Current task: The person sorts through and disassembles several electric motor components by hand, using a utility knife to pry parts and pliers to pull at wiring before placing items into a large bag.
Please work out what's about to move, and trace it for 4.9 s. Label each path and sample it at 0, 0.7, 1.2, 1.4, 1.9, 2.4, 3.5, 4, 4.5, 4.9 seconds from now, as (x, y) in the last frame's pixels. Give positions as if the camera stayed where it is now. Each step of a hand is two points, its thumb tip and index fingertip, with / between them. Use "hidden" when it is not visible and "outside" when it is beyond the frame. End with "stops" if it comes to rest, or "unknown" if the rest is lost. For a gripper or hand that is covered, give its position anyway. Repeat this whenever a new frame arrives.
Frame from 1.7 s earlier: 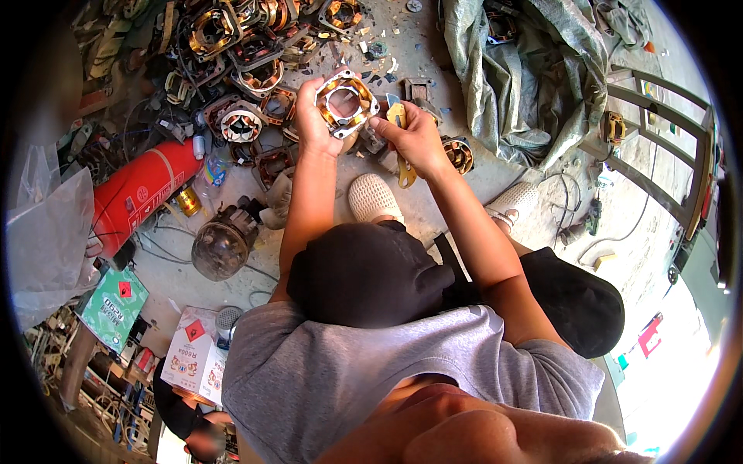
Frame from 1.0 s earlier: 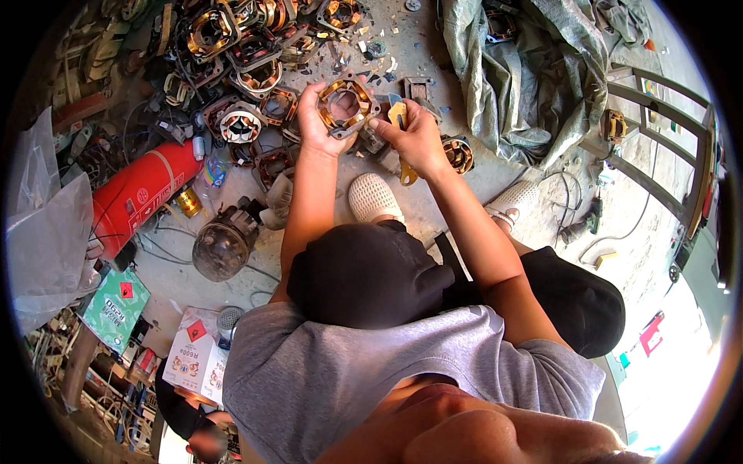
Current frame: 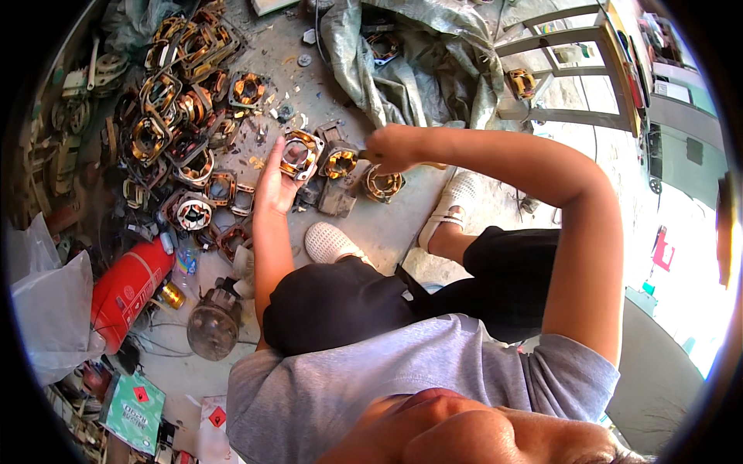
yellow utility knife: (389, 158) (475, 130) (461, 97) (446, 89) (459, 63) (473, 67) (476, 73) (474, 71) (475, 68) (455, 81)
silver square stator with copper coils: (300, 155) (372, 126) (436, 106) stops
dark stator with orange windings: (339, 161) (339, 161) (339, 161) (339, 161) (351, 150) (442, 107) (411, 115) stops
round stator with copper coils: (383, 182) (383, 182) (383, 182) (383, 182) (383, 182) hidden (393, 144) hidden hidden hidden
left hand: (281, 141)/(290, 141) (380, 118)/(377, 114) (418, 102)/(399, 90) (351, 150)/(338, 121) (341, 154)/(337, 127) (449, 127)/(428, 98) (416, 154)/(388, 139) (405, 191)/(392, 163) (435, 142)/(405, 131) (340, 153)/(321, 121)
right hand: (377, 172)/(378, 160) (464, 115)/(464, 114) (450, 79)/(445, 80) (434, 73)/(429, 74) (447, 44)/(443, 45) (466, 51)/(462, 51) (465, 58)/(463, 55) (464, 55)/(461, 54) (466, 54)/(463, 52) (447, 72)/(441, 69)

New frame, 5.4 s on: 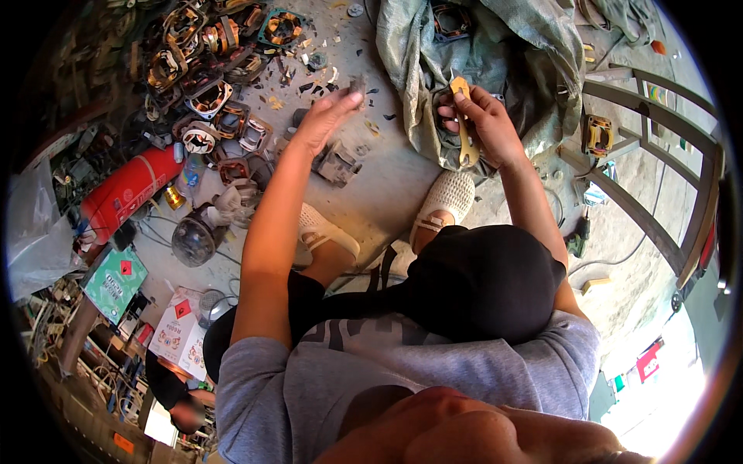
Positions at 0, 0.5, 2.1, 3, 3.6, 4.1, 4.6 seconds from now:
yellow utility knife: (464, 116) (402, 124) hidden hidden hidden (386, 108) (385, 107)
left hand: (356, 98)/(356, 91) (347, 106)/(358, 73) (345, 104)/(356, 72) (344, 104)/(354, 71) (349, 103)/(354, 71) (366, 113)/(339, 85) (365, 112)/(337, 87)
right hand: (458, 94)/(447, 95) (394, 124)/(388, 108) (386, 112)/(360, 91) (400, 114)/(371, 94) (401, 106)/(397, 96) (388, 115)/(393, 112) (387, 115)/(390, 110)

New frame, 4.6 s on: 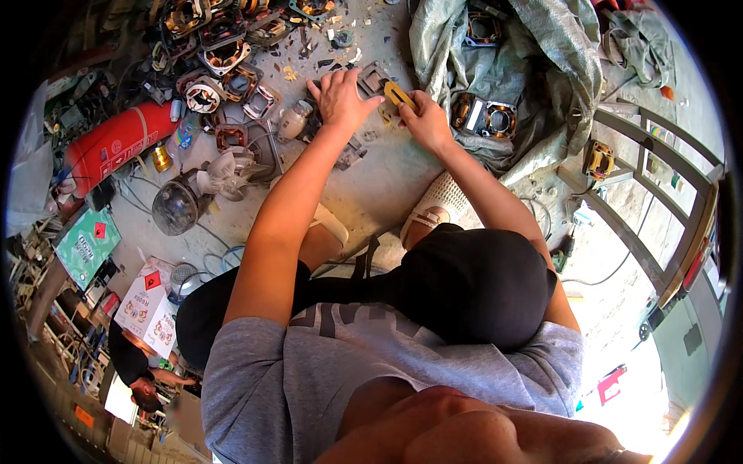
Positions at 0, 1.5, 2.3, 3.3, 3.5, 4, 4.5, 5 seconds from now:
yellow utility knife: (399, 97) (406, 82) (406, 88) (418, 84) (417, 85) (433, 74) (438, 70) (413, 69)
small dusty transformer with copper coil: (373, 79) (373, 78) (378, 81) (376, 78) (376, 80) (365, 68) (378, 50) (382, 57)
left hand: (379, 99)/(355, 70) (373, 80)/(357, 69) (385, 94)/(373, 80) (383, 97)/(381, 84) (384, 99)/(383, 89) (385, 73)/(374, 67) (344, 47)/(391, 47) (359, 54)/(386, 52)
right hand: (400, 106)/(403, 102) (406, 91)/(405, 87) (409, 98)/(411, 82) (419, 92)/(422, 76) (417, 92)/(420, 77) (435, 78)/(430, 75) (440, 78)/(431, 68) (427, 92)/(420, 56)

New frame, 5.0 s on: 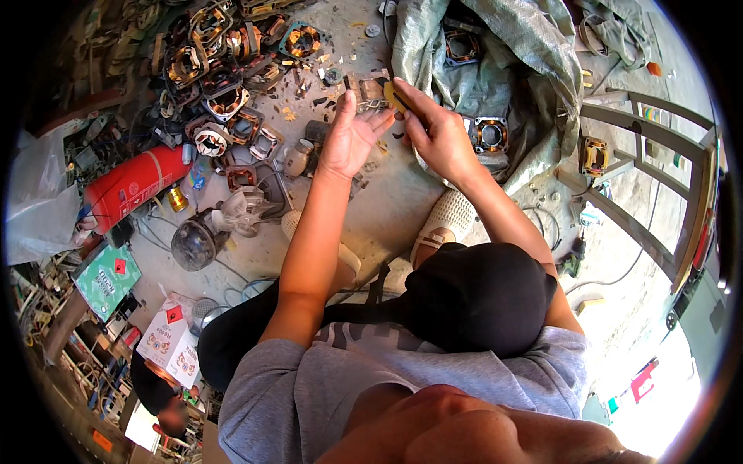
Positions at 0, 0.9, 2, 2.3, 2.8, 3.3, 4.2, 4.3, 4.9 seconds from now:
yellow utility knife: (396, 99) (389, 106) (381, 135) (420, 110) (434, 99) (427, 108) (441, 111) (439, 112) (440, 102)
small dusty transformer with copper coil: (368, 90) (366, 94) (349, 80) (321, 72) (398, 98) (395, 111) (414, 107) (411, 107) (405, 110)
left hand: (345, 92)/(372, 85) (346, 103)/(364, 91) (322, 85)/(345, 67) (291, 75)/(322, 61) (366, 96)/(385, 90) (369, 107)/(390, 99) (378, 113)/(391, 105) (379, 115)/(390, 108) (389, 110)/(388, 97)
right hand: (411, 120)/(400, 86) (407, 126)/(393, 90) (402, 148)/(389, 118) (415, 120)/(416, 99) (416, 96)/(416, 95) (417, 104)/(415, 106) (432, 102)/(430, 106) (429, 104)/(427, 108) (420, 108)/(423, 110)

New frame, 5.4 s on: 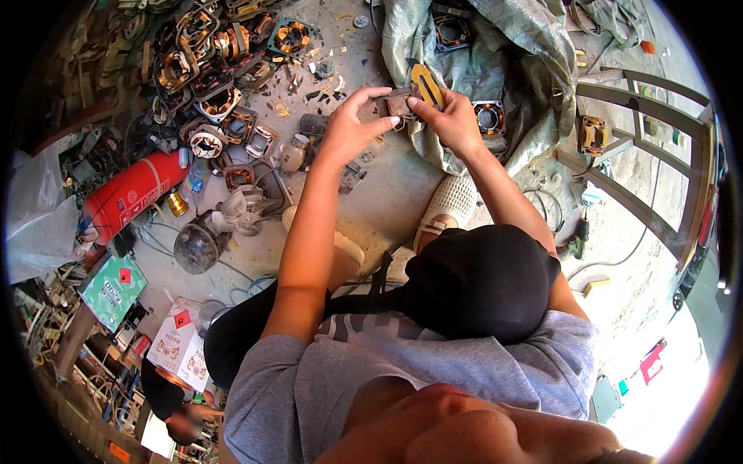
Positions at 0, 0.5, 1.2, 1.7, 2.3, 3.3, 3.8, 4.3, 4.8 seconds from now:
yellow utility knife: (427, 89) (427, 88) (419, 89) (416, 94) (415, 92) (421, 97) (413, 93) (415, 98) (404, 98)
small dusty transformer with copper coil: (397, 106) (400, 105) (398, 102) (387, 108) (391, 105) (391, 107) (382, 104) (383, 101) (373, 123)
left hand: (396, 120)/(388, 91) (395, 120)/(391, 96) (389, 112)/(379, 101) (383, 103)/(384, 90) (389, 94)/(381, 91) (376, 92)/(357, 81) (383, 99)/(382, 94) (376, 104)/(379, 82) (360, 130)/(370, 100)
right hand: (411, 102)/(421, 103) (412, 103)/(425, 106) (400, 106)/(411, 94) (401, 107)/(405, 108) (400, 101)/(402, 106) (406, 108)/(408, 104) (399, 108)/(401, 95) (402, 111)/(399, 102) (386, 120)/(386, 105)

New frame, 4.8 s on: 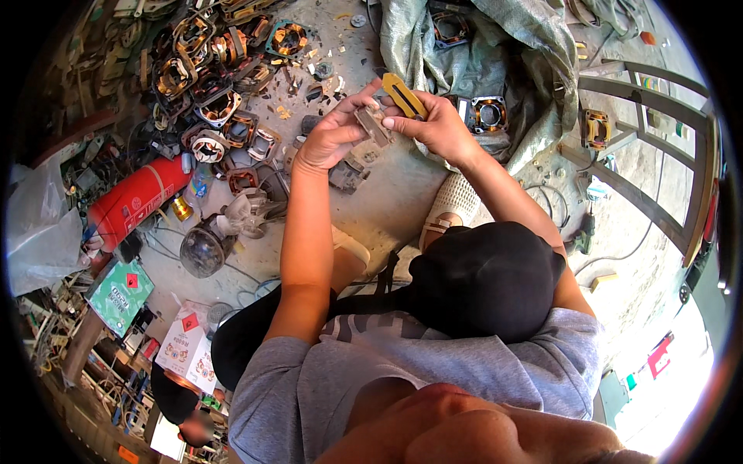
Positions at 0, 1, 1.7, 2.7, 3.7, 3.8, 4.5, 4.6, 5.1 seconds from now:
yellow utility knife: (404, 97) (396, 108) (387, 126) (420, 104) (463, 3) outside (340, 28) (343, 32) (328, 34)
small dusty transformer with copper coil: (374, 123) (358, 124) (360, 123) (367, 120) (434, 46) (428, 39) hidden hidden hidden
left hand: (361, 131)/(370, 100) (333, 89)/(367, 89) (334, 80)/(375, 86) (329, 89)/(367, 79) (471, 98)/(456, 78) (472, 94)/(461, 73) (350, 65)/(356, 65) (351, 68)/(355, 62) (338, 67)/(343, 62)
right hand: (387, 120)/(386, 104) (408, 107)/(406, 109) (393, 127)/(396, 127) (392, 110)/(392, 111) (452, 3)/(420, 16) outside/(409, 8) unknown

